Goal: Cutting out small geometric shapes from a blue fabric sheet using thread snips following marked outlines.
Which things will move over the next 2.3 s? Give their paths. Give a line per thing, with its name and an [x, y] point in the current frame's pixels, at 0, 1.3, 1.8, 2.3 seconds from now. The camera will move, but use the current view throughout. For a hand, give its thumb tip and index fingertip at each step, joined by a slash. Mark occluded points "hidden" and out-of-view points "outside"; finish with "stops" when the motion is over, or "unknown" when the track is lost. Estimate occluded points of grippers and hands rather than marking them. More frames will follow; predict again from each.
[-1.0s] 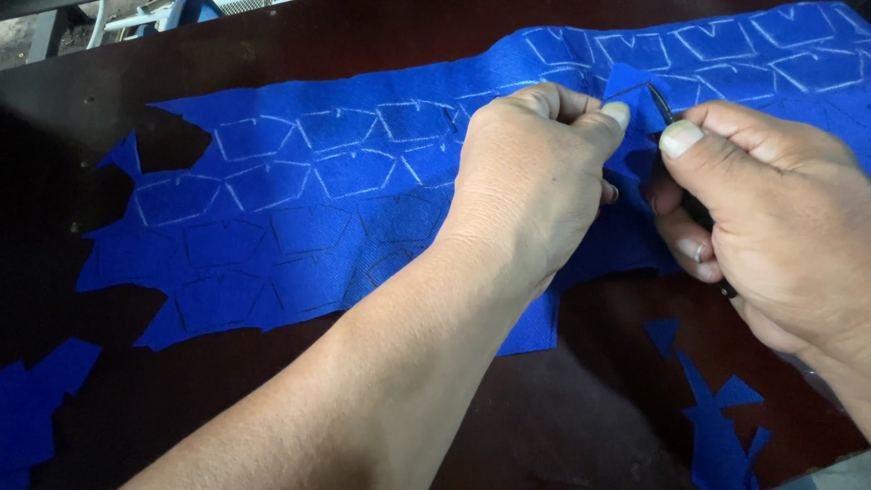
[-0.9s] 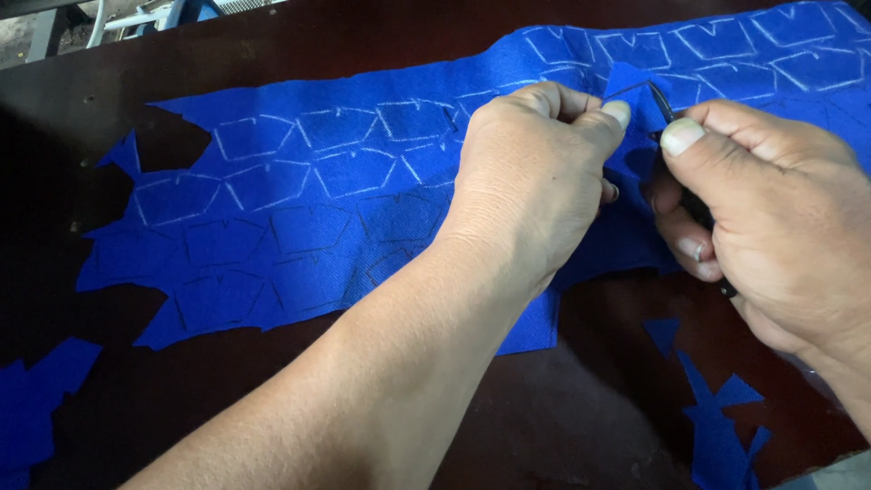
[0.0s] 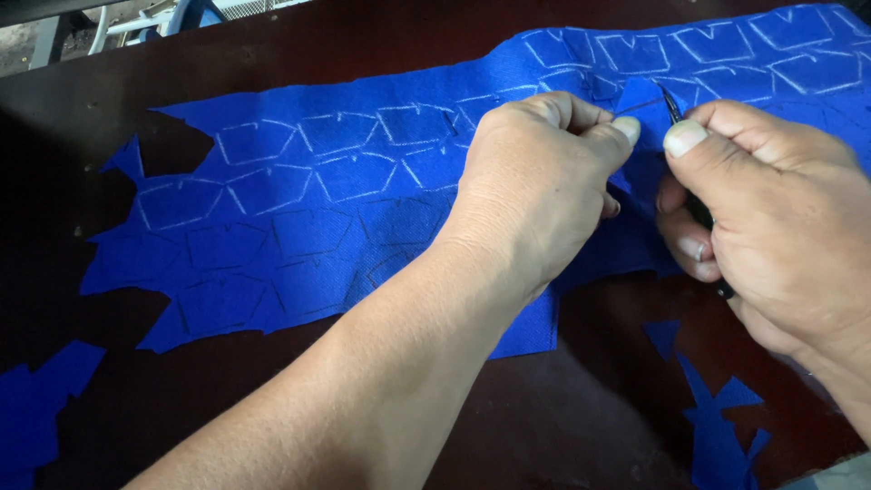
small blue fabric piece: [644, 117] [609, 97] [610, 110] [609, 110]
left hand: [634, 119]/[626, 149] [587, 95]/[586, 123] [592, 129]/[584, 130] [598, 126]/[588, 136]
right hand: [670, 127]/[676, 190] [679, 131]/[627, 173] [674, 136]/[643, 185] [672, 136]/[655, 195]

